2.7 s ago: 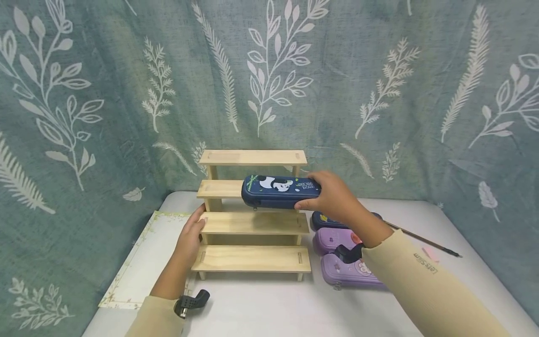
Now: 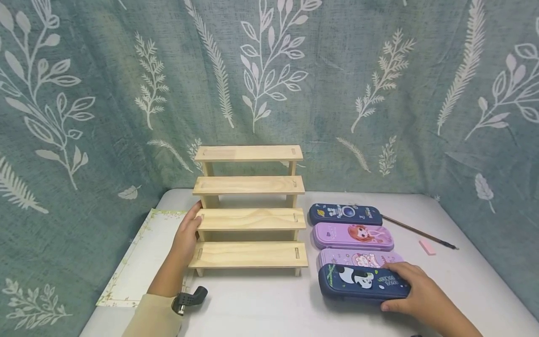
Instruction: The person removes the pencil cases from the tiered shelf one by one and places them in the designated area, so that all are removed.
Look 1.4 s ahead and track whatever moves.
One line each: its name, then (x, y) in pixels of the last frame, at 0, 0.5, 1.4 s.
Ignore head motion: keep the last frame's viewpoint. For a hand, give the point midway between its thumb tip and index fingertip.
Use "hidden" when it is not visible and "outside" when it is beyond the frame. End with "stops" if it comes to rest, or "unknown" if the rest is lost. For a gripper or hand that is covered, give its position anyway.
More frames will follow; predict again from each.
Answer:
navy panda pencil case: (365, 284) (369, 294) (367, 297)
right hand: (383, 282) (388, 291) (384, 293)

